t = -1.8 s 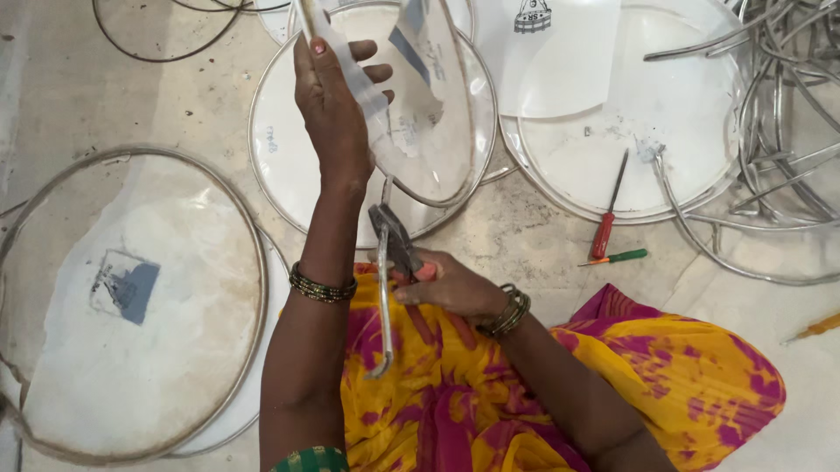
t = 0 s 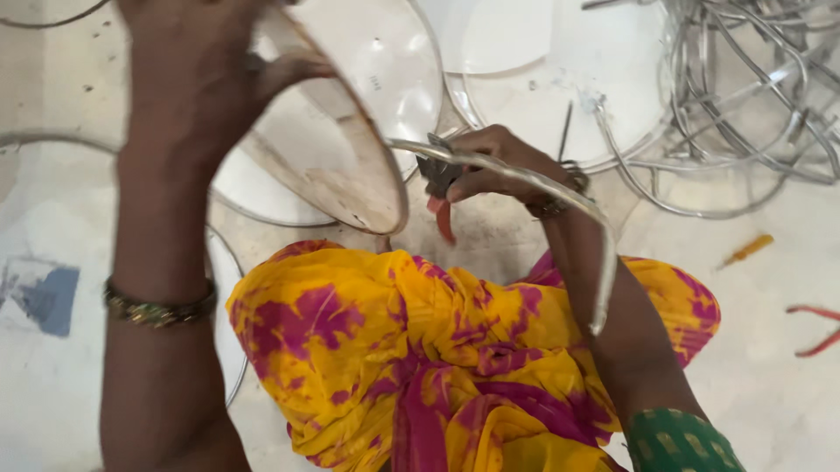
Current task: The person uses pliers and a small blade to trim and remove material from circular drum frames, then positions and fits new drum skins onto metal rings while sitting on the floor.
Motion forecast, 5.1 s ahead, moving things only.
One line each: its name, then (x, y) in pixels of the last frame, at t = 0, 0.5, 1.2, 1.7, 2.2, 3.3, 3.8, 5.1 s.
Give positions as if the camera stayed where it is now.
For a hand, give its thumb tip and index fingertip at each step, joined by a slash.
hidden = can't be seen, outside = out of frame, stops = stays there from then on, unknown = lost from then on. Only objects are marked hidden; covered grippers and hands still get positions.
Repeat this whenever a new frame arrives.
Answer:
torn drumhead with metal rim: (308, 118) (273, 123) (232, 130) (341, 98) (377, 124) (417, 179) (407, 163) (397, 126)
large red-handled pliers: (440, 190) (502, 163) (480, 168) stops
small green and orange screwdriver: hidden hidden hidden (376, 199) (542, 142) hidden (562, 165) (296, 3)
right hand: (445, 204)/(428, 174) (497, 152)/(492, 125) (557, 193)/(561, 192) (383, 225)/(406, 135) (536, 140)/(533, 132) (585, 185)/(574, 170) (599, 149)/(614, 116) (406, 28)/(391, 20)

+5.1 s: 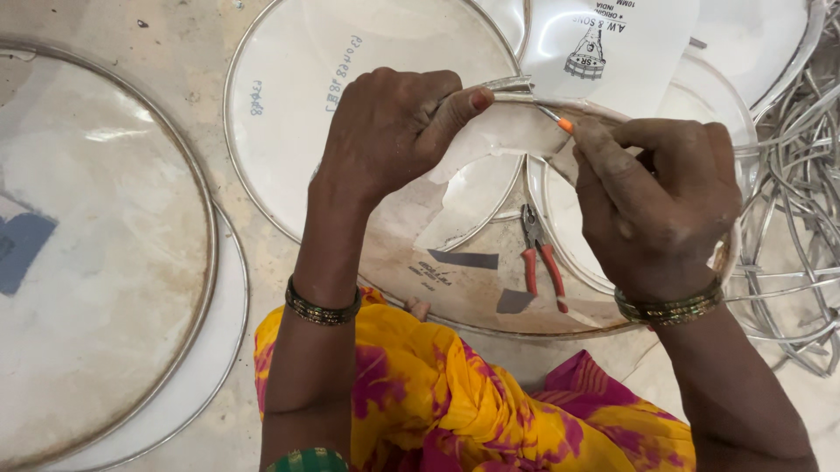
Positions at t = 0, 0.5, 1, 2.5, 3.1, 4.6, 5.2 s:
torn drumhead with metal rim: (518, 216) (522, 232) (526, 239) (567, 262) (545, 250) (565, 273) (568, 281)
small green and orange screwdriver: (584, 135) (595, 149) (606, 154) (757, 151) (614, 179) (649, 187) (639, 184)
left hand: (486, 94)/(431, 132) (504, 179)/(441, 126) (506, 197)/(439, 133) (510, 157)/(463, 155) (494, 144)/(444, 154) (526, 223)/(472, 163) (525, 222)/(472, 167)
right hand: (581, 136)/(580, 129) (587, 159)/(589, 130) (618, 184)/(602, 141) (714, 159)/(695, 143) (611, 191)/(622, 168) (639, 216)/(627, 174) (636, 192)/(622, 183)

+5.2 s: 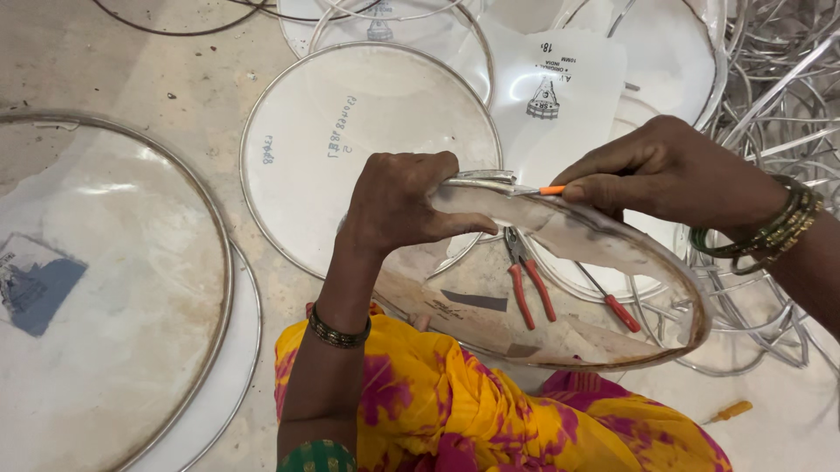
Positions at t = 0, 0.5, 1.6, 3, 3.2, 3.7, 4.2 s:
torn drumhead with metal rim: (532, 273) (544, 281) (537, 281) (542, 274) (545, 277) (540, 315) (539, 282)
small green and orange screwdriver: (575, 190) (581, 195) (556, 200) (565, 194) (559, 196) hidden hidden
left hand: (491, 229)/(444, 188) (493, 237)/(444, 192) (467, 202)/(419, 193) (488, 244)/(440, 200) (489, 247)/(440, 202) (480, 240)/(425, 203) (481, 234)/(430, 197)
right hand: (572, 195)/(563, 192) (579, 195)/(565, 204) (557, 218)/(565, 196) (558, 208)/(548, 201) (563, 204)/(554, 220) (515, 216)/(503, 235) (537, 193)/(556, 189)

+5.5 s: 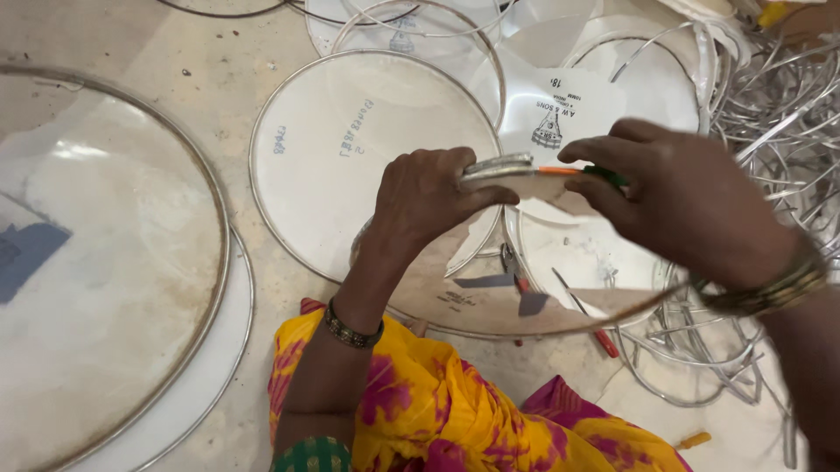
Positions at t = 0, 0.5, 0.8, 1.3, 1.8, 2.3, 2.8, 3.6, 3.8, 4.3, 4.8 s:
torn drumhead with metal rim: (525, 249) (506, 221) (496, 216) (517, 115) (503, 163) (462, 198) (465, 201) (455, 207) (460, 213) (461, 212) (458, 204)
small green and orange screwdriver: (584, 173) (510, 158) (486, 158) (535, 130) (560, 186) (547, 227) (555, 232) (501, 231) (480, 251) (518, 253) (542, 263)
left hand: (515, 202)/(458, 183) (478, 179)/(423, 165) (465, 172)/(412, 161) (464, 168)/(447, 162) (498, 230)/(472, 187) (512, 123)/(500, 105) (526, 131)/(510, 124) (496, 122)/(484, 126) (519, 140)/(505, 130) (507, 123)/(499, 128) (502, 113)/(492, 124)
right hand: (575, 188)/(573, 163) (506, 151)/(513, 157) (478, 161)/(486, 159) (538, 131)/(547, 113) (562, 170)/(591, 129) (550, 208)/(569, 170) (556, 211)/(585, 183) (520, 195)/(523, 187) (494, 195)/(489, 188) (528, 235)/(529, 222) (557, 274)/(530, 262)

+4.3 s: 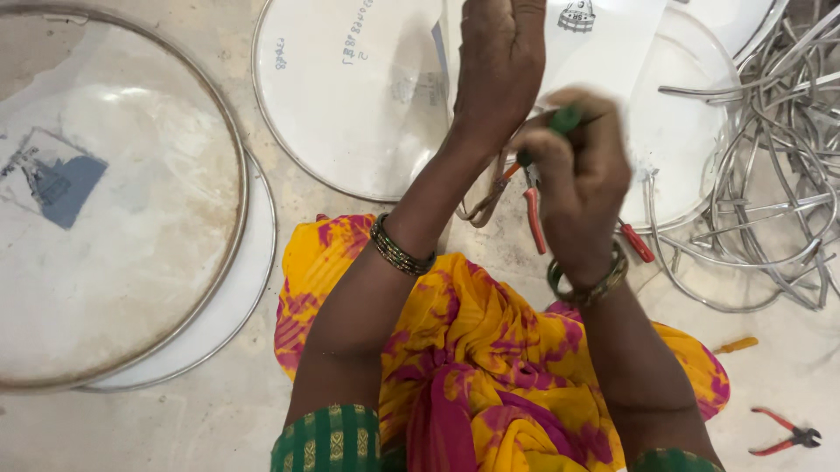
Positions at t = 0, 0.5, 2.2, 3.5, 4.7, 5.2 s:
torn drumhead with metal rim: (479, 111) (478, 105) (480, 85) (473, 58) (462, 75) (468, 73)
large red-handled pliers: (534, 203) (534, 203) (534, 203) (534, 203) (523, 180) (522, 185)
small green and orange screwdriver: (535, 147) (564, 158) (586, 253) stops
tarnished metal rim strip: hidden hidden (526, 151) (546, 131) hidden hidden
left hand: outside outside outside/(527, 6) outside outside outside
right hand: (547, 124)/(551, 111) (579, 168)/(551, 159) (480, 200)/(485, 180) (576, 159)/(566, 157) (514, 203)/(531, 207) (510, 203)/(524, 198)

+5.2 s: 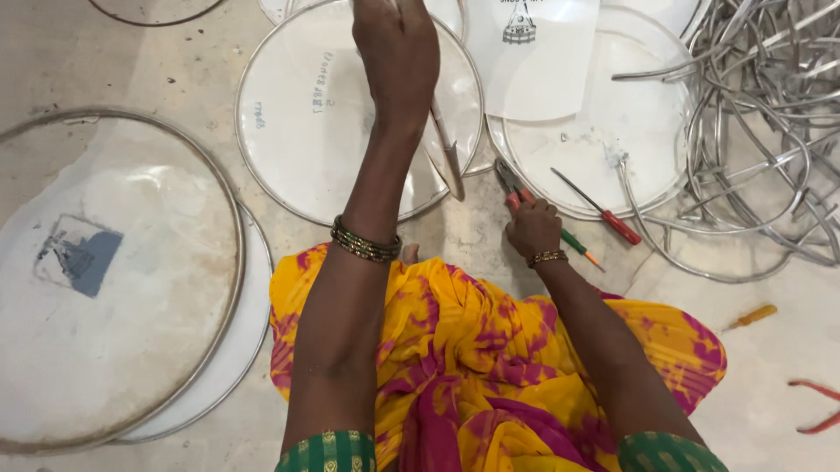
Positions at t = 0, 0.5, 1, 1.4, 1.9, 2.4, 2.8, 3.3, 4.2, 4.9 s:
torn drumhead with metal rim: (427, 105) (383, 82) (385, 90) (390, 96) (384, 93) (377, 83) (373, 81) (392, 78) hidden (363, 77)
large red-handled pliers: (517, 197) (521, 192) (462, 239) (448, 219) (444, 216) (445, 216) (441, 221) (437, 228) (442, 262) (508, 221)
left hand: outside/(396, 8) (351, 44)/outside (363, 75)/(313, 36) (363, 76)/(322, 42) (361, 87)/(312, 54) (362, 95)/(314, 50) (361, 87)/(315, 47) (391, 56)/(354, 23) unknown
right hand: (512, 215)/(526, 209) (518, 227)/(504, 215) (474, 250)/(443, 236) (478, 227)/(466, 242) (477, 218)/(464, 237) (486, 225)/(465, 240) (474, 230)/(454, 241) (444, 233)/(416, 231) (438, 274)/(419, 267) (493, 246)/(476, 211)

